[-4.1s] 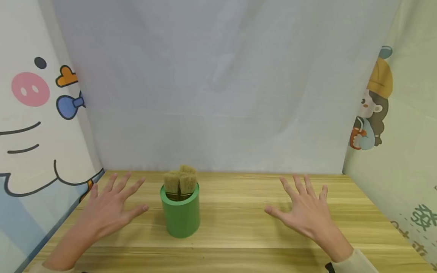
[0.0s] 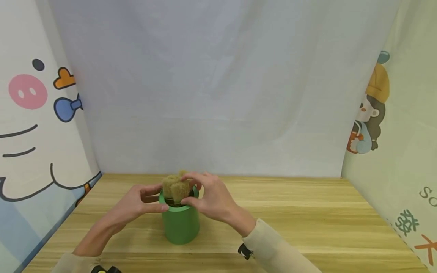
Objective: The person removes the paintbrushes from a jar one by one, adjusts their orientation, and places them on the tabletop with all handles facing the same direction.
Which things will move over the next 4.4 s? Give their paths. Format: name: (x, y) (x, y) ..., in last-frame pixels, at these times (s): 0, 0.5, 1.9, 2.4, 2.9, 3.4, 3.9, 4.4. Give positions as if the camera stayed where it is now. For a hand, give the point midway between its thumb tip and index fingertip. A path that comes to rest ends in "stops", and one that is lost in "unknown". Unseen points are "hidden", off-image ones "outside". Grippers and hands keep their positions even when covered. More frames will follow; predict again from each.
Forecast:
yellow-handled paintbrush: (181, 198) (183, 196) (180, 199) (175, 199) (175, 197) (178, 193) (186, 177) (201, 166)
right hand: (181, 188) (184, 185) (180, 183) (179, 190) (172, 190) (176, 177) (187, 159) (205, 146)

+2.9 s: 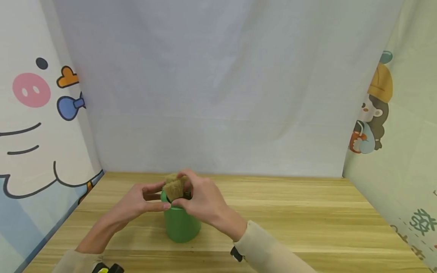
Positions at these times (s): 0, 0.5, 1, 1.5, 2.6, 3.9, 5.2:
yellow-handled paintbrush: (177, 196) (180, 191) (189, 175) (204, 164) (231, 201) (227, 217) (226, 223)
right hand: (174, 188) (178, 176) (189, 157) (207, 144) (228, 175) (225, 191) (224, 198)

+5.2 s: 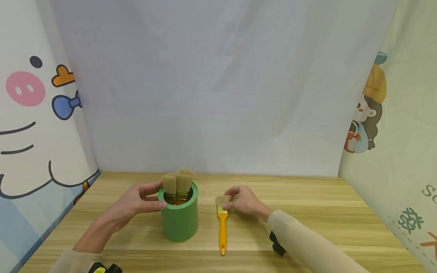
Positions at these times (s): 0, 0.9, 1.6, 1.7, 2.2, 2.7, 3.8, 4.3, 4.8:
right hand: (221, 198) (221, 195) (220, 190) (218, 190) (203, 189) (189, 184) (181, 180) (184, 179) (184, 178)

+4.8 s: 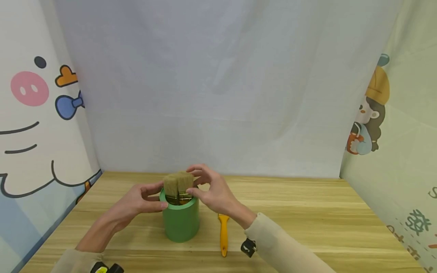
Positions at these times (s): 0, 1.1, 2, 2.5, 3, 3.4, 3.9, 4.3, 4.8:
yellow-handled paintbrush: (185, 192) (192, 170) (227, 182) (235, 199) (241, 214) (242, 217) (242, 222) (243, 224) (243, 226)
right hand: (186, 178) (196, 149) (229, 159) (236, 173) (239, 185) (240, 188) (239, 194) (239, 196) (238, 199)

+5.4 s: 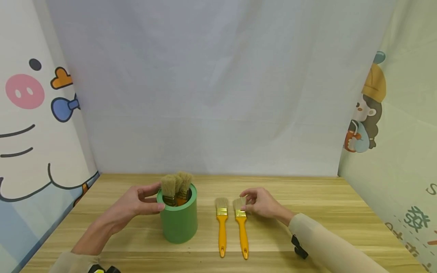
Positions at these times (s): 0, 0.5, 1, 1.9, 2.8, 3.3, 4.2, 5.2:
right hand: (237, 199) (236, 200) (236, 200) (234, 192) (197, 190) (178, 186) (171, 184) (179, 184)

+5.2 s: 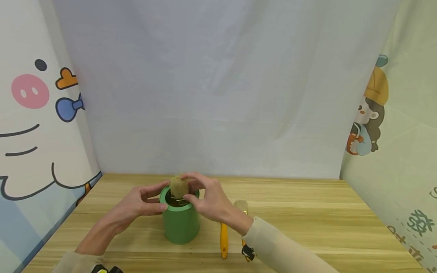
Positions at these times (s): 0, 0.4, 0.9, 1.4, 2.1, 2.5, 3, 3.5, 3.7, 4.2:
yellow-handled paintbrush: (180, 198) (181, 196) (185, 187) (191, 171) (213, 176) (227, 190) (240, 200) (255, 210) (259, 214) (262, 220)
right hand: (181, 185) (182, 182) (186, 167) (195, 149) (214, 154) (227, 166) (239, 175) (252, 183) (256, 186) (257, 191)

